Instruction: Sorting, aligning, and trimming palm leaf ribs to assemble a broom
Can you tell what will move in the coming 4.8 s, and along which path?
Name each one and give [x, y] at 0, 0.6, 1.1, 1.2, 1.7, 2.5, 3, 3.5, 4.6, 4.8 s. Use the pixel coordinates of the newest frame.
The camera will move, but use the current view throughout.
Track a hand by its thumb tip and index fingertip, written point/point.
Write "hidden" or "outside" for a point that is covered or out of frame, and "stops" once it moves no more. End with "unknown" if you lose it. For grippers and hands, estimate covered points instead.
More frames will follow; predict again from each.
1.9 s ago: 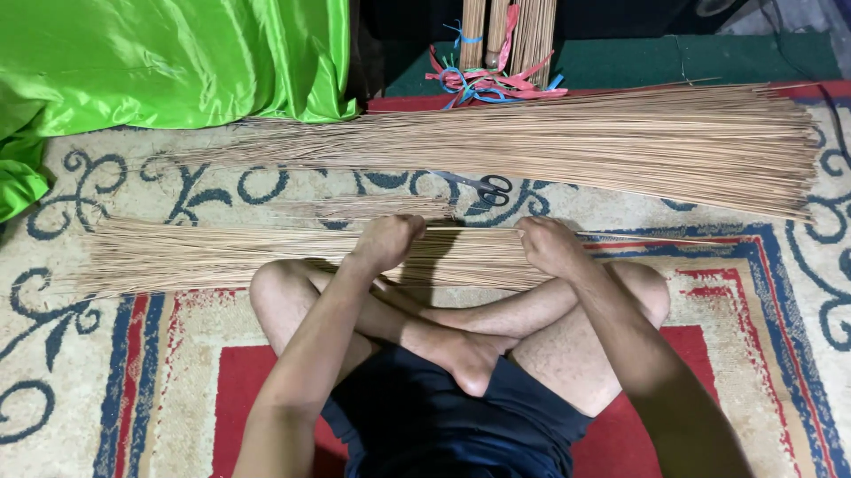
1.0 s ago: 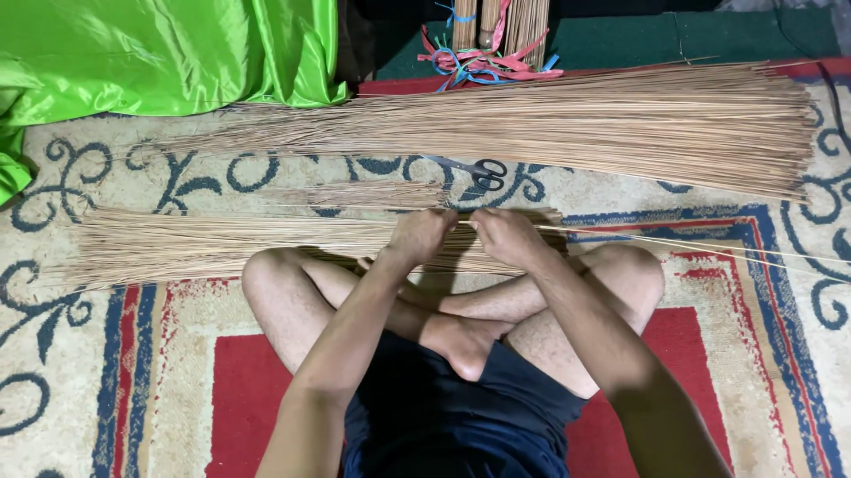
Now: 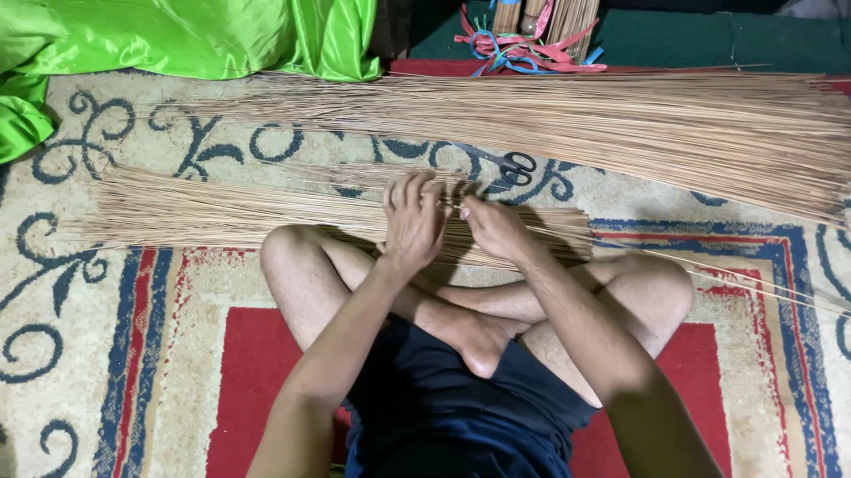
black-handled scissors: [501, 162] [501, 162] [500, 165] [504, 167] [511, 160] [468, 173] [473, 176] [469, 174] [501, 157] [515, 167]
few long palm ribs: [585, 240] [580, 234] [558, 240] [552, 240] [536, 250] [511, 246] [512, 247] [512, 246] [563, 245] [563, 245]
left hand: [448, 211]/[442, 185] [429, 190]/[433, 178] [423, 195]/[428, 182] [428, 195]/[432, 183] [432, 197]/[429, 191] [439, 193]/[437, 188] [440, 194]/[440, 189] [439, 193]/[439, 188] [427, 203]/[429, 197] [427, 203]/[429, 197]
right hand: [468, 222]/[467, 224] [467, 204]/[465, 215] [516, 182]/[523, 170] [516, 186]/[523, 174] [511, 188]/[530, 170] [478, 185]/[499, 180] [483, 184]/[495, 180] [483, 179]/[496, 179] [509, 178]/[516, 173] [526, 180]/[530, 172]

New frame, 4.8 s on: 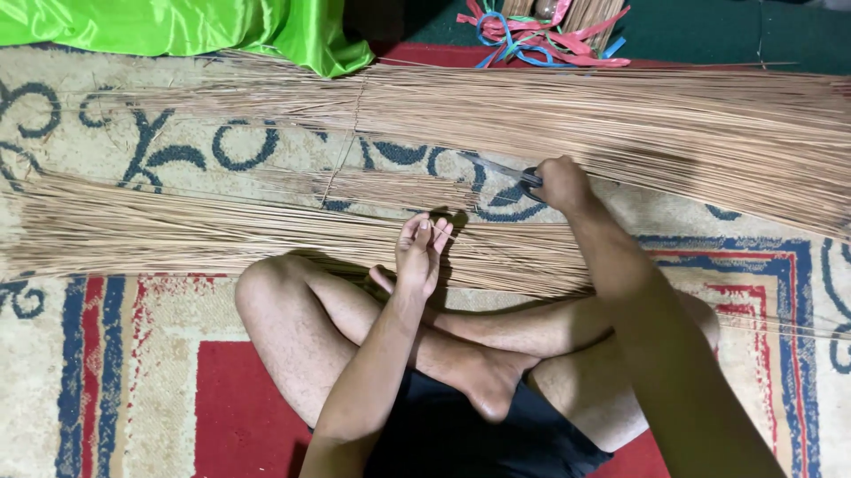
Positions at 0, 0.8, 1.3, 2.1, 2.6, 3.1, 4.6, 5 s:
black-handled scissors: [520, 175] [528, 184] [536, 189] stops
few long palm ribs: [578, 276] [612, 283] [596, 259] [521, 239] [488, 242] [431, 234] hidden hidden
left hand: [425, 223]/[427, 215] [420, 222]/[422, 214] [335, 198]/[338, 188] [387, 240]/[391, 234] [468, 254]/[478, 243] [383, 245]/[385, 238] [439, 263]/[445, 260] [459, 266]/[459, 238]
right hand: [533, 191]/[537, 181] [532, 201]/[533, 191] [516, 248]/[509, 242] [542, 246]/[538, 240] [490, 252]/[488, 250] [543, 250]/[539, 245] [511, 264]/[509, 257] [584, 222]/[596, 227]

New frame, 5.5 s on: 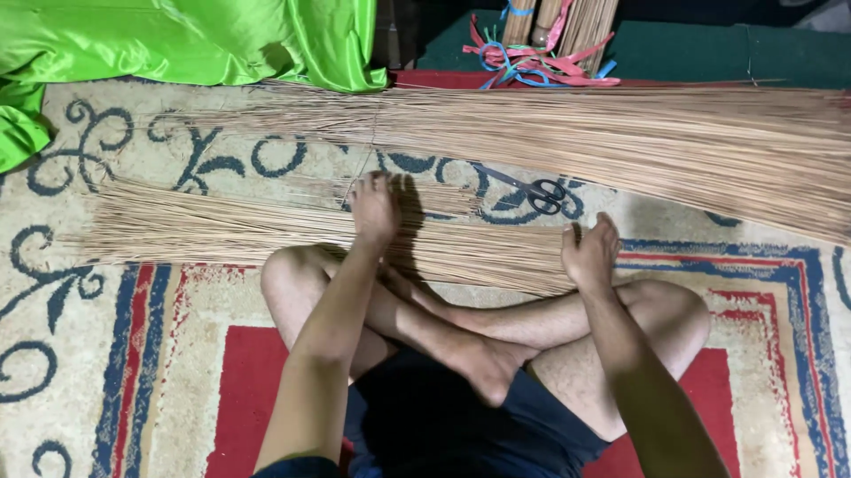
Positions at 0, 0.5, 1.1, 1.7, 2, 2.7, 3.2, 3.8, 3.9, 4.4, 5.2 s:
thin palm rib tip piece: [370, 150] [342, 152] [367, 166] hidden hidden hidden hidden hidden hidden hidden hidden
few long palm ribs: hidden hidden hidden [487, 166] [485, 166] [491, 215] [498, 227] [495, 237] [494, 239] [481, 233] [422, 227]
left hand: [392, 204]/[384, 181] [356, 171]/[363, 163] [388, 191]/[394, 185] [427, 189]/[427, 189] [449, 190]/[448, 186] [424, 211]/[423, 209] [467, 231]/[473, 230] [483, 244]/[485, 242] [483, 242]/[482, 241] [457, 236]/[454, 236] [480, 238]/[482, 240]
right hand: [567, 229]/[601, 213] [488, 222]/[504, 196] [503, 180]/[506, 174] [507, 171]/[509, 167] [506, 178]/[509, 172] [557, 226]/[558, 225] [514, 235]/[515, 231] [502, 244]/[507, 246] [507, 246]/[512, 247] [554, 247]/[550, 246] [593, 258]/[588, 255]

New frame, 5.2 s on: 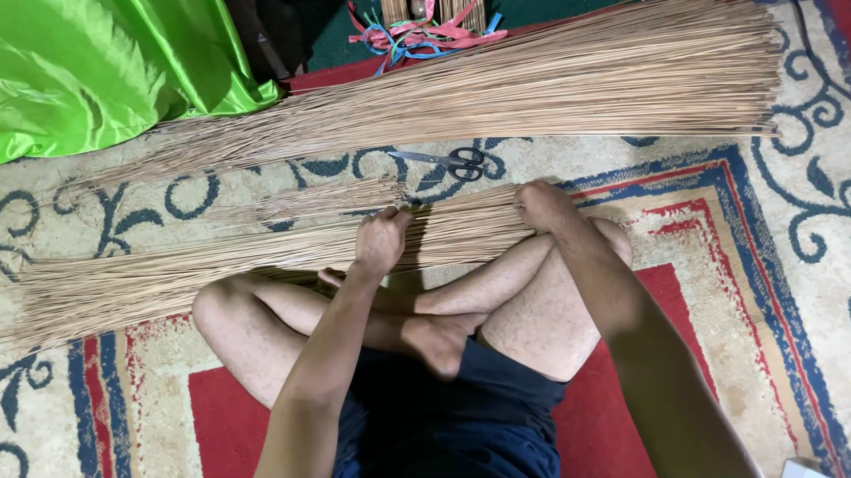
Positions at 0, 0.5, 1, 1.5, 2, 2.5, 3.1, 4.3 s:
few long palm ribs: [346, 227] [340, 229] [325, 225] [308, 225] [297, 233] [294, 238] [304, 248] [392, 227]
left hand: [405, 222]/[408, 223] [404, 224]/[405, 223] [396, 212]/[399, 210] [381, 212]/[382, 217] [381, 213]/[386, 220] [385, 215]/[390, 222] [406, 235]/[407, 239] [364, 249]/[363, 238]
right hand: [520, 212]/[516, 209] [521, 207]/[516, 202] [525, 188]/[522, 179] [516, 170]/[520, 171] [531, 169]/[544, 158] [528, 176]/[538, 166] [433, 234]/[428, 232] [463, 226]/[459, 225]

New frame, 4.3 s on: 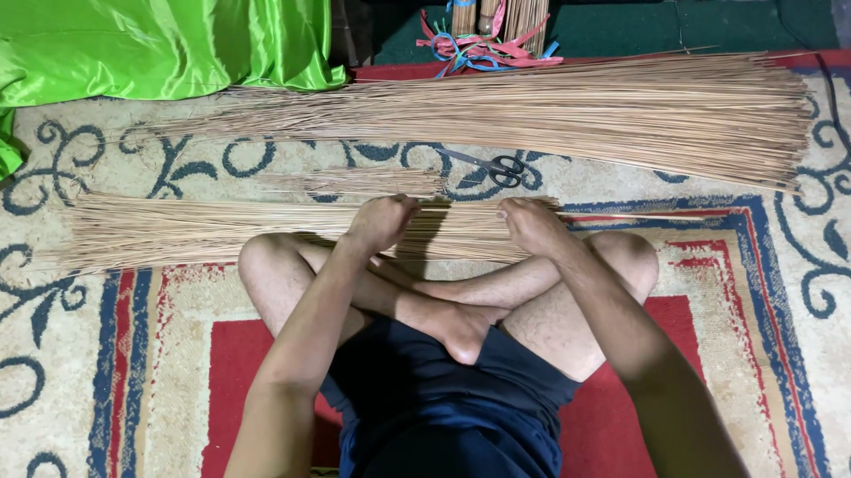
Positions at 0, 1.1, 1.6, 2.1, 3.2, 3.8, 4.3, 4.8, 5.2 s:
black-handled scissors: [489, 166] [489, 166] [489, 166] [489, 166] [489, 166] [489, 166] [492, 165] [491, 147] [446, 157]
few long palm ribs: [439, 208] [460, 203] [533, 210] [571, 220] [518, 203] [521, 206] [513, 205] [489, 223] [479, 230]
left hand: [411, 223]/[410, 215] [411, 213]/[415, 214] [432, 215]/[435, 213] [415, 221]/[420, 219] [400, 194]/[399, 181] [391, 183]/[392, 170] [391, 189]/[389, 175] [404, 192]/[395, 188] [406, 193]/[398, 192]
right hand: [505, 218]/[501, 217] [494, 212]/[493, 211] [497, 214]/[490, 212] [509, 223]/[510, 226] [433, 192]/[433, 203] [432, 194]/[431, 205] [507, 175]/[511, 164] [512, 163]/[518, 158] [450, 174]/[465, 162]

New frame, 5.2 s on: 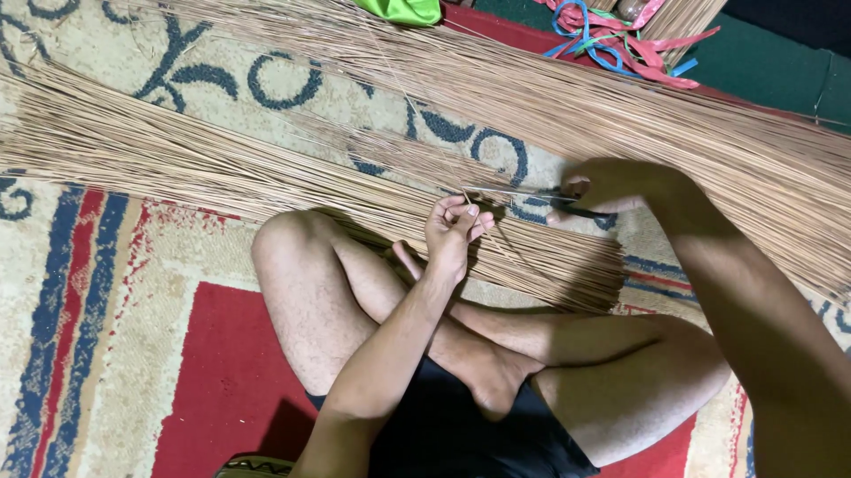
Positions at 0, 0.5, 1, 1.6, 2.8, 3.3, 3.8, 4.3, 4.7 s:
black-handled scissors: [548, 195] [517, 187] [512, 185] [514, 183] [499, 181] [548, 166] stops
few long palm ribs: [545, 281] [520, 266] [517, 264] [519, 264] [537, 271] [596, 268] [631, 266] [608, 258] [561, 247]
left hand: [473, 208]/[462, 200] [477, 208]/[472, 199] [479, 206]/[476, 196] [480, 207]/[476, 194] [467, 209]/[465, 200] [458, 208]/[456, 201] [426, 192]/[423, 190] [484, 184]/[481, 159] [464, 234]/[482, 217]
right hand: [551, 224]/[565, 205] [530, 202]/[548, 198] [525, 203]/[547, 193] [524, 200]/[549, 189] [511, 198]/[530, 179] [559, 182]/[570, 169] [543, 241]/[535, 247] [533, 238]/[525, 235] [544, 256]/[538, 252]

